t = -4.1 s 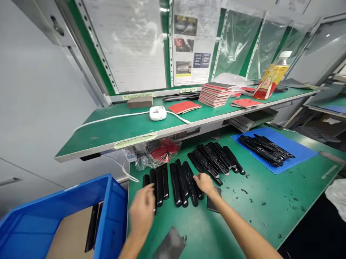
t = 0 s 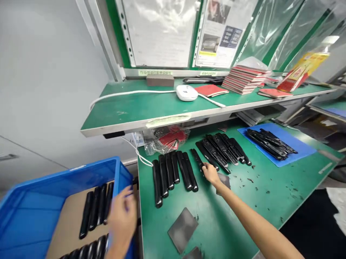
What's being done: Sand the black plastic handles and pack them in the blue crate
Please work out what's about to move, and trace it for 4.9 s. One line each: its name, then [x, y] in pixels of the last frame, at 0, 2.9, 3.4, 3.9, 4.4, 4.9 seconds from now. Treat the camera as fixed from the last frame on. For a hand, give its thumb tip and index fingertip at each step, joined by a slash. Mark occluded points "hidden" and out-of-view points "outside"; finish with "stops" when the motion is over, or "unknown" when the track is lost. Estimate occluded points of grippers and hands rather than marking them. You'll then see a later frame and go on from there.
black plastic handle: [199, 163] [60, 224] [60, 223] [61, 221] hidden hidden
black plastic handle: [190, 171] [190, 171] [190, 171] [192, 173] [254, 223] [222, 249]
black plastic handle: [184, 170] [184, 170] [184, 170] [184, 170] [190, 172] outside
left hand: [146, 192]/[146, 183] [57, 210]/[72, 203] unknown
right hand: [200, 164]/[200, 165] [64, 220]/[77, 211] unknown

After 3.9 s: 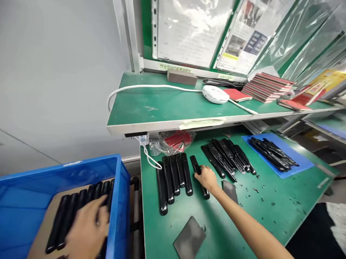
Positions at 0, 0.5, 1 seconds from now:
black plastic handle: [200, 177] [272, 238] outside
black plastic handle: [187, 173] [195, 175] outside
left hand: [109, 207]/[111, 192] [205, 169]/[200, 168] outside
right hand: [196, 169]/[198, 167] [265, 217]/[250, 210] outside

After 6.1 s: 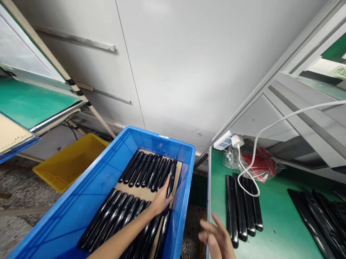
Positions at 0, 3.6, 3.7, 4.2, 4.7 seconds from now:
black plastic handle: [256, 205] [256, 205] [256, 205] [261, 200] [273, 255]
black plastic handle: [248, 206] [248, 206] [248, 206] [248, 206] [253, 198]
brown cardboard sheet: [11, 134] [133, 210] [143, 198] [149, 219] [160, 252]
left hand: [171, 192]/[169, 174] [142, 200]/[141, 181] [156, 203]/[153, 187] unknown

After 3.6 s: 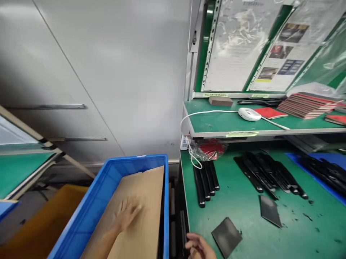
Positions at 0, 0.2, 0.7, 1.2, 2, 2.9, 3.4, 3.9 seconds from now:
black plastic handle: [214, 175] [214, 175] [219, 173] [231, 202] outside [233, 181] [234, 184] [234, 184]
black plastic handle: [209, 178] [209, 178] [209, 178] [214, 174] outside [219, 180] [223, 184] [223, 184]
black plastic handle: [204, 181] [204, 181] [204, 181] [204, 181] [204, 181] [204, 181] [206, 174] outside
black plastic handle: [199, 186] [199, 186] [199, 186] [199, 186] [199, 186] [199, 186] [191, 183] outside
brown cardboard sheet: [131, 214] [138, 207] [145, 215] [154, 226] stops
left hand: [137, 208]/[134, 196] [150, 208]/[146, 199] unknown

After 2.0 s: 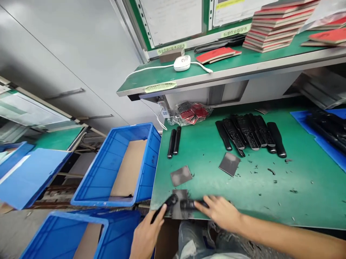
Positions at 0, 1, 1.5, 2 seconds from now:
black plastic handle: [196, 205] [201, 141] [203, 144] [203, 144]
black plastic handle: [164, 208] [190, 141] [193, 144] [193, 144]
black plastic handle: [177, 140] [177, 140] [177, 136] [187, 187]
black plastic handle: [171, 143] [171, 143] [159, 142] [171, 208]
left hand: [157, 221]/[164, 206] [188, 139]/[186, 135] [159, 147]/[159, 142] [161, 219]/[172, 206]
right hand: [215, 214]/[197, 205] [198, 142]/[201, 136] [174, 137]/[178, 134] [192, 195]/[186, 184]

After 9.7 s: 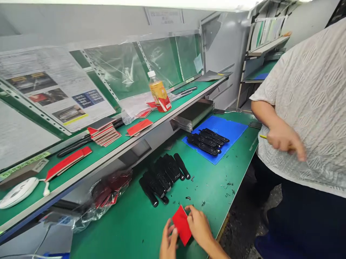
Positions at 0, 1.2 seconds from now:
red-backed sandpaper piece: [182, 224] [180, 233]
left hand: [181, 221]/[178, 218] [163, 176]/[157, 172]
right hand: [192, 217]/[185, 211] [190, 239]/[178, 220]

